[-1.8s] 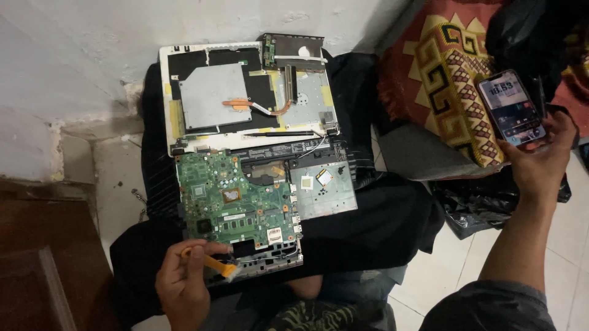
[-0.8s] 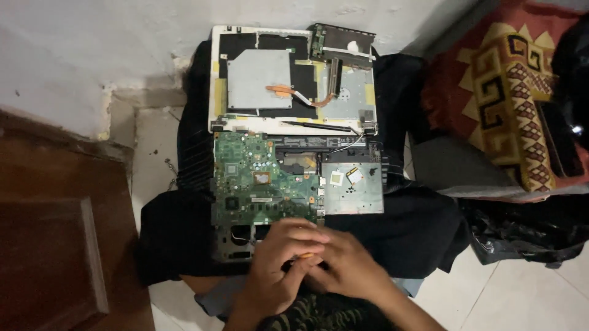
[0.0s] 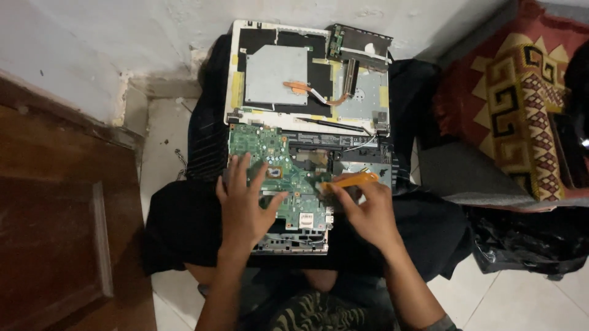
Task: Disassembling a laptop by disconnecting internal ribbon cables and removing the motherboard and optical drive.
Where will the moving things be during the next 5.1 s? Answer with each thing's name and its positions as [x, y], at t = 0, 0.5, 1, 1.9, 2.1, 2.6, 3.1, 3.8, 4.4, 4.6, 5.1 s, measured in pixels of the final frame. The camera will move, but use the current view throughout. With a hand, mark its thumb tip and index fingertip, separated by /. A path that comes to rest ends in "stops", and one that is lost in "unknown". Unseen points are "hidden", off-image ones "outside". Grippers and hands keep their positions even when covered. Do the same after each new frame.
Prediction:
orange-handled brush: [351, 181] [345, 159] [317, 162] [301, 150] [297, 154] [291, 157] [305, 139] [295, 112] [247, 111] [240, 108] [277, 114]
right hand: [332, 189]/[333, 184] [333, 169]/[331, 161] [306, 174]/[302, 168] [292, 160]/[289, 160] [285, 171]/[281, 167] [283, 170]/[276, 168] [286, 151]/[286, 145] [283, 125]/[280, 117] [241, 125]/[238, 125] [235, 120]/[234, 123] [261, 128]/[264, 133]

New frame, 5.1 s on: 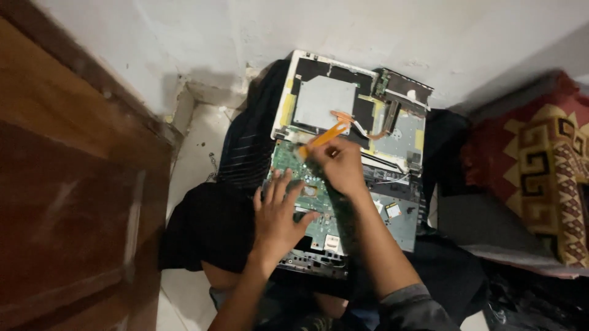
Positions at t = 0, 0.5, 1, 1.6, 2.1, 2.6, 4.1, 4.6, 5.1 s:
orange-handled brush: [325, 137] [427, 213] [384, 266] [363, 254] [379, 272] [378, 287] [366, 141] stops
green motherboard: [312, 198] [312, 198] [314, 201] [314, 204] [317, 215] [314, 225] [316, 221] [312, 223] [307, 223]
left hand: [317, 215]/[302, 184] [317, 214]/[300, 184] [294, 207]/[271, 179] [278, 215]/[261, 185] [270, 229]/[261, 201] [269, 239]/[262, 214] [234, 223]/[232, 217] [254, 219]/[246, 199] [263, 225]/[251, 201]
right hand: [308, 147]/[309, 152] [404, 214]/[404, 215] [371, 267]/[365, 259] [352, 259]/[360, 230] [364, 273]/[369, 245] [361, 287]/[361, 288] [384, 192]/[385, 185] [347, 279]/[353, 257] [344, 272]/[349, 253]

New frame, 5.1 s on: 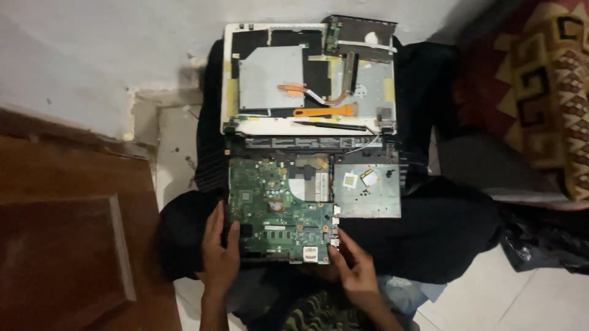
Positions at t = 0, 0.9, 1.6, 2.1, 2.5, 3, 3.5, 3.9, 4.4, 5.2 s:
copper heat pipe with heatsink: [322, 100] [322, 100] [322, 100] [317, 93] [323, 90] [367, 109] [352, 201] [349, 196] [352, 201] [352, 201]
silver optical drive: [271, 78] [271, 78] [271, 78] [275, 76] [276, 77] [278, 75] [274, 72] [268, 64] [152, 113] [137, 243]
left hand: [234, 224]/[220, 202] [246, 227]/[218, 201] [274, 139]/[246, 86] [282, 111]/[263, 47] [282, 111]/[267, 57] [278, 112]/[263, 67] [279, 111]/[257, 66] [276, 105]/[246, 66] [159, 158]/[144, 103] [107, 315]/[150, 204]
right hand: [332, 251]/[337, 229] [338, 244]/[339, 232] [346, 159]/[348, 143] [315, 99]/[318, 94] [321, 95]/[321, 88] [365, 110]/[362, 103] [353, 204]/[352, 198] [349, 199]/[347, 192] [351, 261]/[351, 260] [319, 272]/[318, 270]

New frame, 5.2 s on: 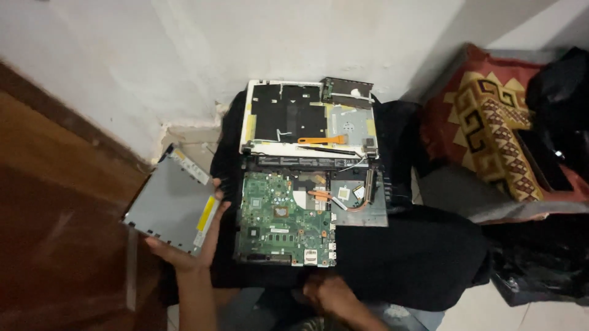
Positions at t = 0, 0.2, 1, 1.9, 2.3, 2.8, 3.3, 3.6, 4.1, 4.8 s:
silver optical drive: [173, 201] [177, 206] [176, 234] [180, 227] [241, 227] [293, 225] [302, 223] [304, 238] [268, 236] [269, 221]
left hand: [149, 241]/[186, 176] [153, 245]/[193, 179] [141, 280]/[196, 203] [154, 267]/[196, 198] [217, 225]/[206, 214] [298, 234]/[282, 198] [274, 214]/[279, 202] [271, 232]/[282, 233] [231, 231]/[241, 226] [247, 231]/[243, 213]
right hand: [313, 297]/[312, 295] [315, 266]/[313, 241] [307, 255]/[319, 247] [302, 269]/[303, 261] [316, 296]/[321, 300] [326, 256]/[312, 243] [327, 252]/[316, 240] [327, 265]/[319, 263] [326, 219]/[319, 208] [332, 156]/[334, 156]

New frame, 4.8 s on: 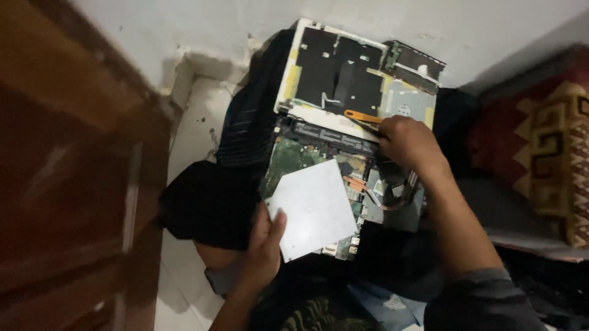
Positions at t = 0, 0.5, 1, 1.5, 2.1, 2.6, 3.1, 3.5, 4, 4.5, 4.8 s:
silver optical drive: [311, 210] [328, 218] [351, 254] [329, 279] [337, 261] [305, 237] [338, 237] [366, 247] [368, 257] [363, 241] [350, 243]
black screwdriver: [373, 130] [429, 157] [409, 259] [364, 295] [381, 277] [398, 238] [406, 232] [410, 234] [410, 239] [401, 222] [398, 215]
left hand: [280, 213]/[274, 187] [298, 211]/[299, 186] [325, 244]/[333, 208] [324, 257]/[322, 247] [303, 237]/[343, 229] [282, 241]/[276, 232] [329, 290]/[363, 182] [371, 295]/[390, 180] [368, 304]/[401, 213] [375, 286]/[392, 200] [356, 266]/[381, 210]
right hand: [384, 142]/[386, 141] [407, 164]/[403, 164] [373, 271]/[368, 258] [340, 301]/[339, 297] [365, 280]/[369, 286] [400, 253]/[404, 229] [419, 253]/[421, 230] [429, 257]/[424, 235] [426, 261]/[423, 239] [413, 250]/[418, 233] [412, 235]/[413, 215]

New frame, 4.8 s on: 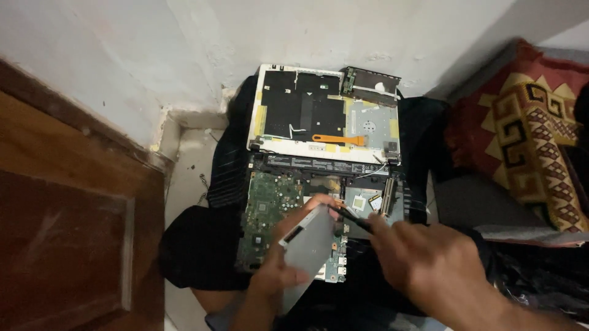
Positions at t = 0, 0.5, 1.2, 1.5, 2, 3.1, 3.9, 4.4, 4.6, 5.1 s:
silver optical drive: [306, 253] [296, 252] [290, 258] [294, 261] [296, 262] [298, 253] stops
left hand: [308, 273]/[335, 218] [294, 266]/[316, 213] [288, 268]/[312, 208] [288, 272]/[313, 204] [292, 271]/[316, 204] [297, 261]/[314, 192] [294, 264]/[308, 201] [295, 263]/[313, 192] [293, 263]/[311, 190] [295, 266]/[309, 201]
right hand: [373, 238]/[370, 218] [345, 238]/[365, 225] [345, 238]/[370, 227] [344, 235]/[365, 212] [357, 229]/[365, 217] [371, 225]/[366, 212] [363, 229]/[362, 213] [364, 229]/[363, 215] [365, 230]/[362, 213] [366, 235]/[364, 214]

